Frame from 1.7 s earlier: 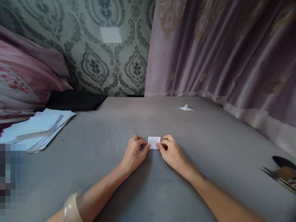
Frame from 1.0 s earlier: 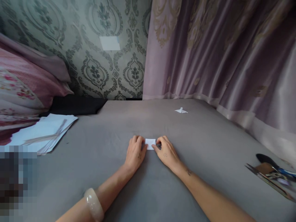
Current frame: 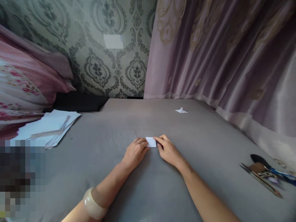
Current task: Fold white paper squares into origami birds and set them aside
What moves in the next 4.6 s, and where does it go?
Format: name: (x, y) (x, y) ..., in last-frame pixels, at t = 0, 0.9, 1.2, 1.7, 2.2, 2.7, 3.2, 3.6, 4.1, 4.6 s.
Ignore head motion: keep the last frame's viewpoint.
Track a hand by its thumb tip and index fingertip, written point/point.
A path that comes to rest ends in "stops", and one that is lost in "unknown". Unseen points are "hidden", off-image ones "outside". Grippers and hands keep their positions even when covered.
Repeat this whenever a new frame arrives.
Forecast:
left hand: (149, 147)/(150, 147) (146, 144)/(147, 147) (143, 146)/(145, 148) (143, 144)/(143, 146) (142, 143)/(141, 146) (142, 143)/(141, 145) (143, 147)/(145, 149) (142, 152)/(145, 155) (137, 150)/(141, 151) (141, 147)/(145, 146)
right hand: (159, 144)/(152, 138) (150, 146)/(150, 147) (153, 149)/(150, 145) (152, 144)/(151, 147) (151, 143)/(153, 147) (152, 143)/(154, 146) (152, 147)/(144, 146) (154, 151)/(144, 146) (157, 149)/(149, 148) (153, 149)/(150, 146)

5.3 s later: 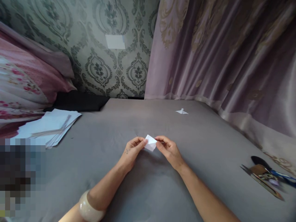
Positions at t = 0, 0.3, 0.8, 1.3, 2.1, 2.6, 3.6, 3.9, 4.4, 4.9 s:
left hand: (148, 140)/(147, 144) (150, 142)/(150, 143) (149, 141)/(151, 144) (149, 141)/(152, 146) (149, 140)/(152, 142) (151, 143)/(151, 144) (151, 142)/(153, 143) (152, 141)/(152, 139) (149, 144)/(150, 140) (144, 139)/(141, 141)
right hand: (156, 142)/(154, 142) (153, 143)/(152, 143) (152, 146)/(151, 143) (154, 145)/(151, 143) (154, 143)/(152, 141) (153, 143)/(153, 141) (152, 145)/(151, 141) (153, 145)/(152, 140) (154, 144)/(151, 142) (156, 142)/(156, 145)

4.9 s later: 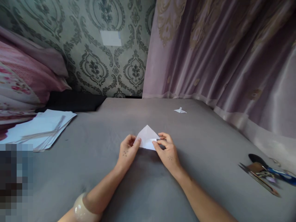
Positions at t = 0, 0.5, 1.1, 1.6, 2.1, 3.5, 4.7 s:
white origami paper square: (148, 138) (144, 141) (144, 141) (145, 139) (141, 140) stops
left hand: (142, 139)/(139, 142) (143, 137)/(143, 137) (132, 138)/(128, 131) (145, 151)/(149, 146) (139, 150)/(141, 154) (143, 145)/(142, 147) (140, 145)/(139, 142)
right hand: (155, 142)/(154, 146) (154, 142)/(151, 144) (156, 148)/(149, 142) (153, 146)/(149, 142) (159, 149)/(150, 139) (153, 146)/(151, 149) (152, 152)/(144, 153)

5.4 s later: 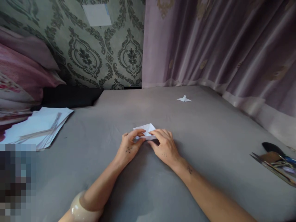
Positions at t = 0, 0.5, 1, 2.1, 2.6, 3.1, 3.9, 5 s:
white origami paper square: (146, 131) (148, 132) (153, 131) (151, 131) (154, 131) (151, 130) (149, 131) (148, 131)
left hand: (142, 138)/(145, 133) (141, 140)/(145, 141) (143, 144)/(146, 144) (138, 138)/(142, 138) (146, 145)/(151, 144) (144, 147)/(152, 141) (142, 138)/(143, 142) (135, 136)/(139, 135)
right hand: (150, 140)/(148, 136) (152, 143)/(146, 139) (152, 142)/(149, 143) (151, 137)/(152, 138) (166, 134)/(166, 132) (157, 141)/(152, 138) (155, 146)/(150, 141) (151, 146)/(146, 141)

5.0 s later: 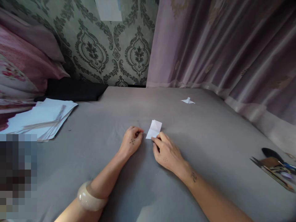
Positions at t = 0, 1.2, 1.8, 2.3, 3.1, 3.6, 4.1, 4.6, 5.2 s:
white origami paper square: (154, 129) (145, 131) (145, 131) (145, 130) (145, 131) (146, 131) (145, 130) (150, 131) (159, 131)
left hand: (141, 133)/(144, 133) (151, 142)/(152, 142) (148, 141)/(149, 143) (149, 138)/(149, 140) (143, 139)/(146, 138) (139, 141)/(145, 139) (145, 138)/(146, 137) (150, 141)/(151, 141) (148, 143)/(148, 140)
right hand: (156, 144)/(151, 139) (161, 137)/(157, 130) (158, 145)/(154, 144) (157, 141)/(157, 143) (160, 149)/(151, 147) (159, 148)/(151, 145) (153, 147)/(148, 142) (157, 141)/(155, 139) (158, 141)/(156, 144)

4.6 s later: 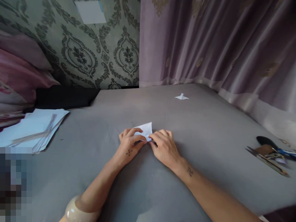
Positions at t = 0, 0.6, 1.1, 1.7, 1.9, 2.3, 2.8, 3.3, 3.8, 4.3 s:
white origami paper square: (144, 131) (153, 130) (152, 130) (152, 129) (152, 130) (154, 130) (149, 130) stops
left hand: (144, 141)/(146, 141) (143, 144)/(143, 141) (141, 139)/(141, 140) (140, 141)/(148, 140) (144, 144)/(151, 143) (144, 144)/(151, 141) (142, 144)/(150, 140) (143, 137)/(143, 141) (138, 134)/(138, 136) (136, 132)/(136, 135)
right hand: (152, 141)/(149, 139) (153, 141)/(151, 143) (151, 137)/(152, 141) (150, 136)/(151, 139) (153, 137)/(150, 133) (164, 140)/(158, 140) (157, 144)/(151, 141) (155, 145)/(150, 143) (148, 148)/(146, 140) (144, 150)/(142, 141)

